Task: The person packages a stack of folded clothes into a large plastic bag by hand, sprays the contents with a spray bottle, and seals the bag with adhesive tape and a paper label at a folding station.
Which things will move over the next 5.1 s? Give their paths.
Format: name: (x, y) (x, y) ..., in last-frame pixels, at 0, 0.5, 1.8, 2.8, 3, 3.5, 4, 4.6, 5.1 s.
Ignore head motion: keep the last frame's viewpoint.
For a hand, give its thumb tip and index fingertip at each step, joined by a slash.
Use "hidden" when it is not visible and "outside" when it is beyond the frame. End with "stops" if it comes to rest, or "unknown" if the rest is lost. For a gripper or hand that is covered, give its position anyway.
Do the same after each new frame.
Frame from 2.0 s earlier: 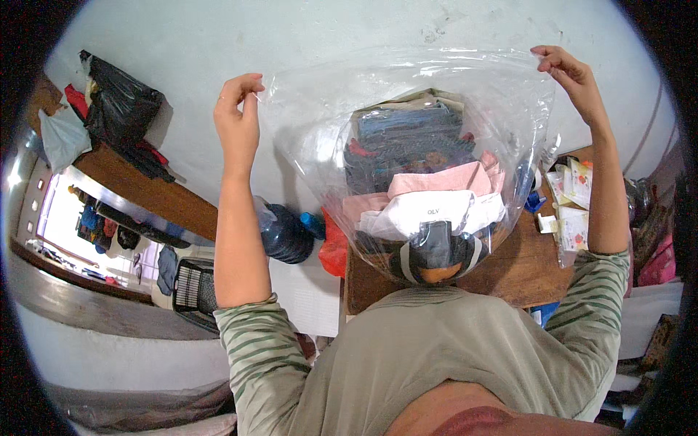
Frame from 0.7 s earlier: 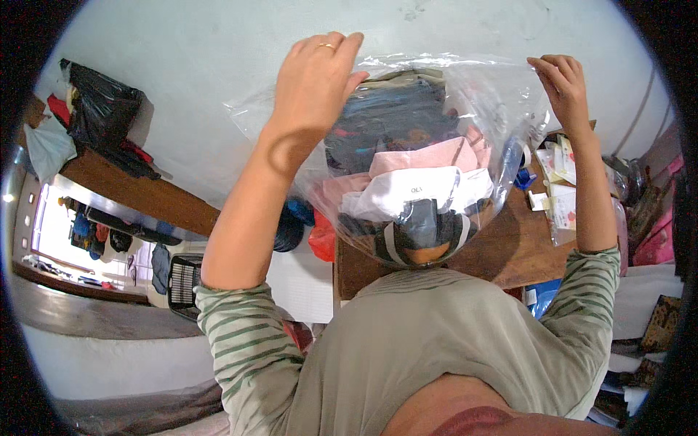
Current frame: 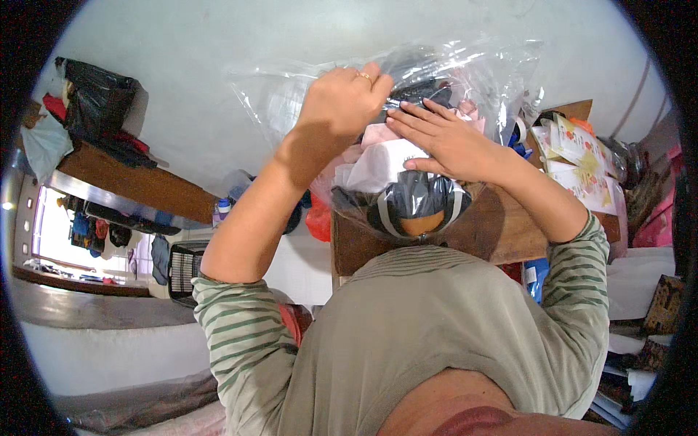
clear plastic bag of folded clothes: (401, 142) (398, 143) (398, 153) (388, 154) (391, 156) stops
left hand: (371, 96)/(374, 86) (395, 165)/(397, 154) (391, 183)/(405, 157) (315, 163)/(305, 135) (307, 196)/(308, 172) (331, 175)/(329, 154) (315, 183)/(348, 166) (400, 174)/(403, 157) (395, 176)/(396, 165)
right hand: (410, 165)/(394, 120) (407, 157)/(393, 124) (495, 166)/(478, 139) (434, 202)/(438, 146) (436, 201)/(441, 145) (435, 198)/(439, 145) (435, 200)/(436, 146) (434, 199)/(436, 146) (426, 242)/(415, 180)

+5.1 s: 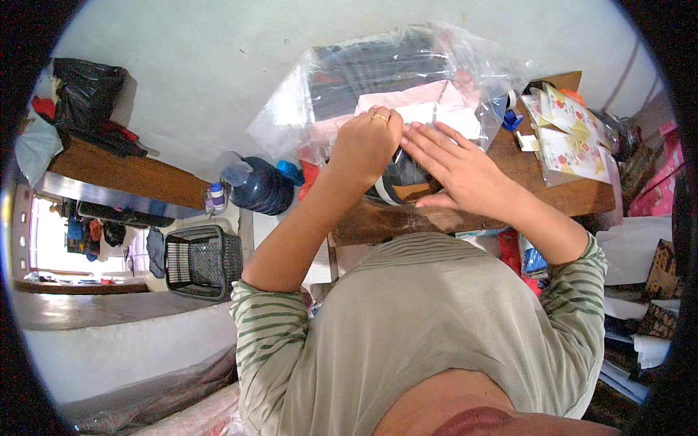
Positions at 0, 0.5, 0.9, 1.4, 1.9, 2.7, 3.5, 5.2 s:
left hand: (388, 134)/(389, 124) (402, 157)/(403, 136) (396, 158)/(401, 136) (393, 159)/(402, 136) (396, 159)/(398, 139) (403, 172)/(407, 155) (383, 172)/(391, 154) (407, 204)/(385, 161)
right hand: (424, 197)/(409, 134) (420, 189)/(412, 130) (432, 170)/(425, 126) (436, 109)/(427, 66) (459, 153)/(445, 106) (434, 182)/(430, 119) (441, 203)/(427, 136) (496, 118)/(506, 116)

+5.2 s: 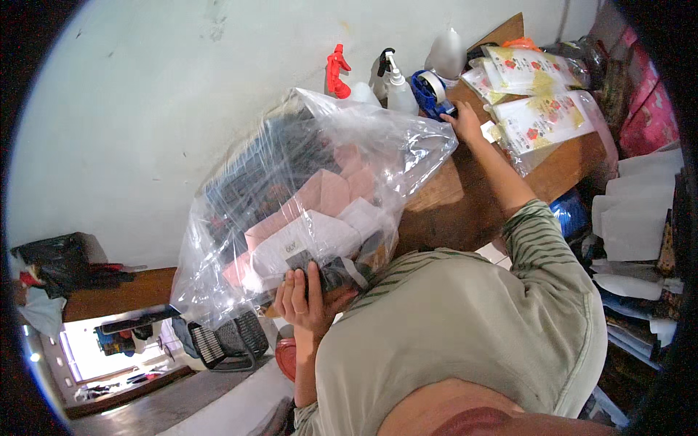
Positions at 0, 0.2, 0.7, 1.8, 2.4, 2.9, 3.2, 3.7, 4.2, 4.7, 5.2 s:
clear plastic bag of folded clothes: (303, 203) (305, 200) (300, 203) (295, 206) (290, 214) (288, 219) (289, 216) (288, 215) (290, 209) (298, 203) (300, 201)
strip of clear tape: hidden hidden (454, 106) hidden (336, 224) (329, 237) (330, 231) (334, 224) hidden hidden hidden
left hand: (353, 287)/(312, 264) (352, 288)/(310, 264) (353, 289)/(311, 265) (358, 280)/(320, 257) (360, 267)/(322, 246) (364, 265)/(324, 246) (364, 267)/(324, 246) (366, 268)/(327, 246) (365, 270)/(328, 247) (359, 278)/(326, 256) (355, 285)/(320, 264)
right hand: (445, 113)/(457, 104) (443, 100)/(452, 101) (456, 109)/(461, 111) (474, 130)/(478, 138) (323, 213)/(378, 222) (333, 248)/(368, 236) (336, 239)/(367, 226) (346, 232)/(382, 215) (373, 214)/(378, 183) (477, 109)/(469, 115) (445, 113)/(454, 115)

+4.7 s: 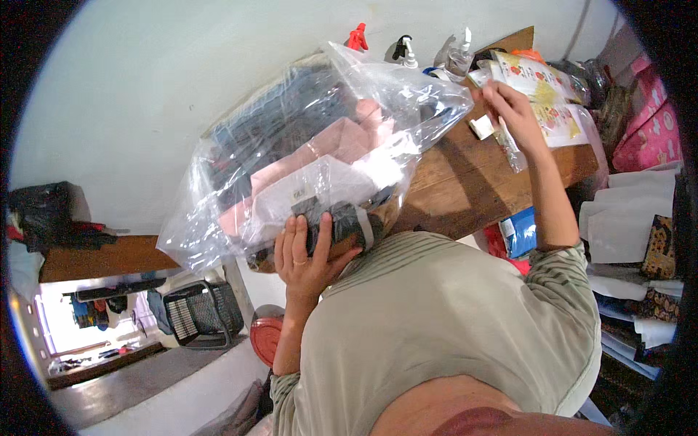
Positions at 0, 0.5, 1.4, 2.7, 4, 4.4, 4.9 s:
clear plastic bag of folded clothes: (303, 161) (305, 161) (306, 161) (290, 170) (299, 165) stops
white paper label: (481, 126) (481, 126) (481, 126) (362, 152) (375, 189) (367, 198) (364, 198)
strip of clear tape: hidden hidden hidden (358, 197) (418, 190) (470, 172) hidden
left hand: (356, 247)/(327, 218) (351, 254)/(320, 226) (352, 256)/(317, 226) (364, 236)/(338, 203) (362, 237)/(344, 207) stops
right hand: (484, 96)/(475, 102) (445, 105)/(454, 109) (466, 140)/(467, 142) (340, 171)/(344, 192) (423, 189)/(443, 207) (492, 182)/(511, 200) (368, 217)/(391, 175)

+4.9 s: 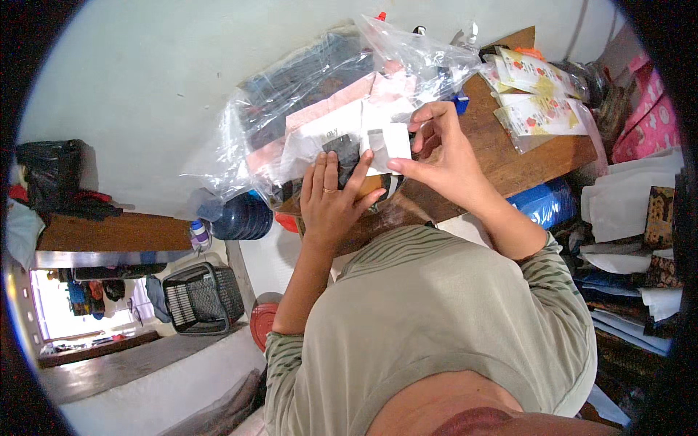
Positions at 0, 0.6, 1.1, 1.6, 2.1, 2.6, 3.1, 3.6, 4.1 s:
clear plastic bag of folded clothes: (325, 116) (329, 116) (326, 118) (320, 125) (314, 122) (313, 130) stops
white paper label: (388, 147) (495, 112) (493, 148) stops
strip of clear tape: hidden hidden hidden (353, 77) (321, 118) (324, 118) (319, 119) (301, 175) (300, 175)
left hand: (381, 191)/(370, 156) (380, 192)/(365, 159) (379, 191)/(335, 154) (382, 186)/(349, 149) (375, 194)/(351, 159) (294, 195)/(292, 175) (304, 205)/(302, 178) (307, 200)/(303, 181) (305, 198)/(300, 184)
right hand: (395, 155)/(416, 120) (515, 114)/(533, 106) (511, 134)/(530, 139) (373, 46)/(367, 82) (324, 78)/(327, 122) (332, 71)/(329, 124) (329, 67)/(325, 134) (306, 175)/(349, 176) (309, 176)/(345, 168)

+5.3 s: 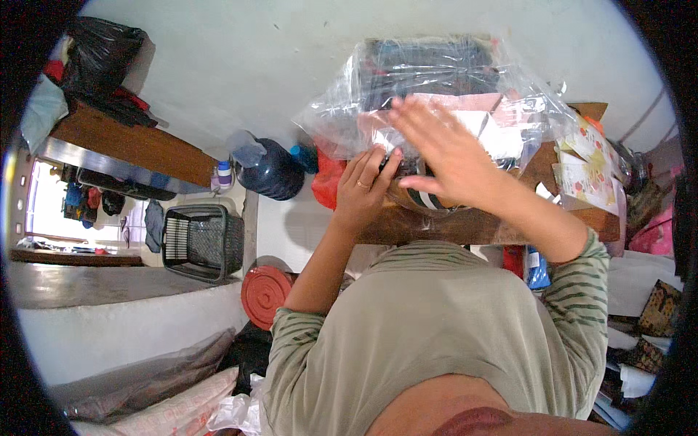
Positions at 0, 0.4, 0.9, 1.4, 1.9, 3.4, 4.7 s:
clear plastic bag of folded clothes: (428, 116) (420, 113) (444, 126) (465, 131) (473, 130) (479, 126) (460, 122)
left hand: (387, 175)/(397, 151) (278, 103)/(288, 97) (375, 101)/(373, 92) (452, 182)/(447, 113) (482, 186)/(494, 156) (507, 155)/(502, 118) (482, 176)/(472, 157)
right hand: (407, 178)/(400, 118) (419, 202)/(431, 146) (491, 190)/(499, 140) (522, 194)/(544, 159) (547, 160)/(544, 149) (528, 166)/(527, 139) (511, 169)/(512, 162)

